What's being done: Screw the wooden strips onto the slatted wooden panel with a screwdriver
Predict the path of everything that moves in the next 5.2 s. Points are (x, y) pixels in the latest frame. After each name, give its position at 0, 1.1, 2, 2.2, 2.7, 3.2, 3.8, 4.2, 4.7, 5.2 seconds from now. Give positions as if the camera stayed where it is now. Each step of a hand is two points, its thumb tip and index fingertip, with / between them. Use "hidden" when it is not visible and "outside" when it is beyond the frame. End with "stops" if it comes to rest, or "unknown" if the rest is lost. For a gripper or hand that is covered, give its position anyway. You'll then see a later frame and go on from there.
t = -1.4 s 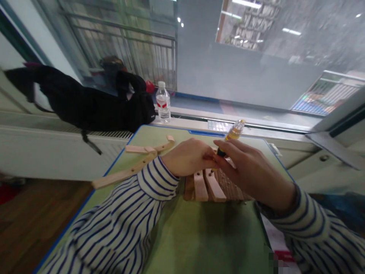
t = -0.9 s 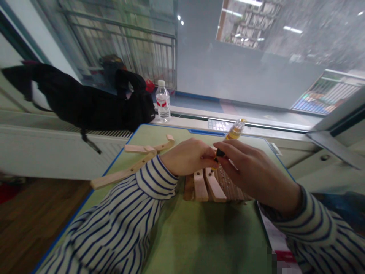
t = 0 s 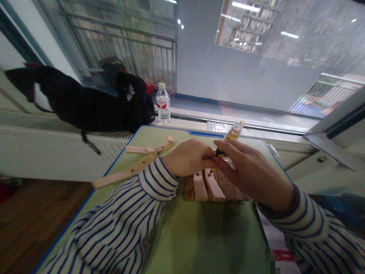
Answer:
right hand: (219, 160)/(214, 146) (220, 160)/(217, 151) (221, 162)/(217, 152) (221, 160)/(219, 152) (219, 162)/(215, 148) (220, 163)/(217, 155) (220, 160)/(220, 154) (223, 163)/(216, 150) (221, 162)/(220, 155) (220, 161)/(220, 157)

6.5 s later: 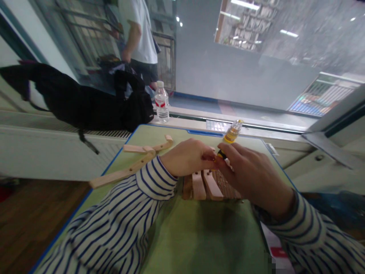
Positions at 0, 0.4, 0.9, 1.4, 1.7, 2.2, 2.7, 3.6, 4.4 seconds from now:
right hand: (218, 160)/(219, 155) (221, 163)/(213, 149) (221, 164)/(219, 154) (218, 160)/(219, 154) (220, 162)/(213, 148) (220, 163)/(219, 155) (218, 161)/(218, 156) (217, 162)/(215, 153) (223, 160)/(211, 145)

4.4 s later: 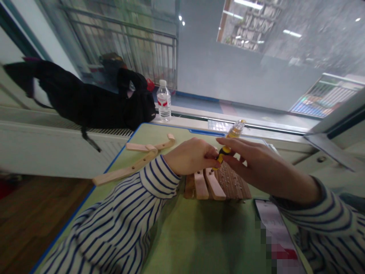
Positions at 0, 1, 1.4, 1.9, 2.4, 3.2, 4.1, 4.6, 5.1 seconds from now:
left hand: (219, 165)/(215, 166) (220, 165)/(213, 167) (220, 165)/(213, 167) (220, 165)/(218, 168) (223, 165)/(217, 167) (221, 166)/(217, 167) (222, 165)/(220, 167) (221, 165)/(219, 167) (207, 145)/(208, 142)
right hand: (227, 158)/(216, 143) (221, 155)/(217, 153) (228, 160)/(215, 149) (228, 159)/(218, 153) (228, 158)/(219, 152) (227, 159)/(216, 153) (227, 157)/(219, 151) stops

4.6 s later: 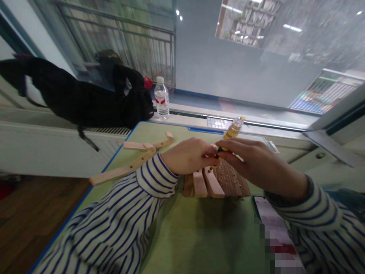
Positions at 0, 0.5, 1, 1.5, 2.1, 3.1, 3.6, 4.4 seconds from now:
left hand: (218, 163)/(216, 165) (203, 143)/(205, 140) (208, 147)/(209, 139) (214, 145)/(214, 142) (214, 144)/(214, 145) (213, 145)/(215, 143) (210, 152)/(216, 149) (217, 159)/(218, 160)
right hand: (223, 156)/(215, 149) (222, 154)/(214, 147) (223, 159)/(214, 144) (229, 155)/(214, 141) (229, 156)/(214, 139) (226, 154)/(214, 142) (225, 156)/(212, 145) (221, 155)/(216, 152)

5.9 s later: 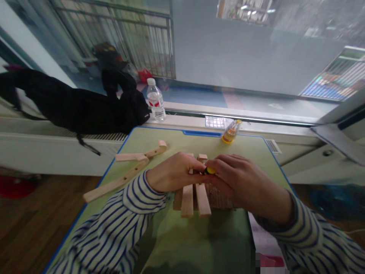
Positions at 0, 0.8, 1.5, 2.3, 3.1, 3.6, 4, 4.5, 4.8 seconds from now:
left hand: (213, 180)/(206, 183) (207, 181)/(207, 179) stops
right hand: (207, 179)/(210, 175) (212, 184)/(195, 171) (209, 184)/(197, 171) (209, 183)/(197, 171) (205, 184)/(194, 167) (208, 185)/(197, 175) (207, 184)/(197, 174) (209, 184)/(198, 172) (207, 184)/(202, 177)

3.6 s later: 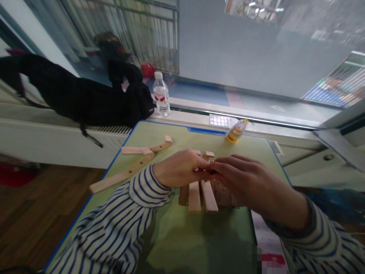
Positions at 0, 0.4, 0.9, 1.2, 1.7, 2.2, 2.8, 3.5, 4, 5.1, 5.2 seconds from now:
right hand: (218, 182)/(207, 171) (217, 181)/(207, 170) (219, 181)/(208, 168) (218, 180)/(212, 173) (215, 181)/(211, 174) (220, 181)/(207, 168) (214, 181)/(212, 175) (220, 184)/(205, 166) (215, 182)/(214, 177) stops

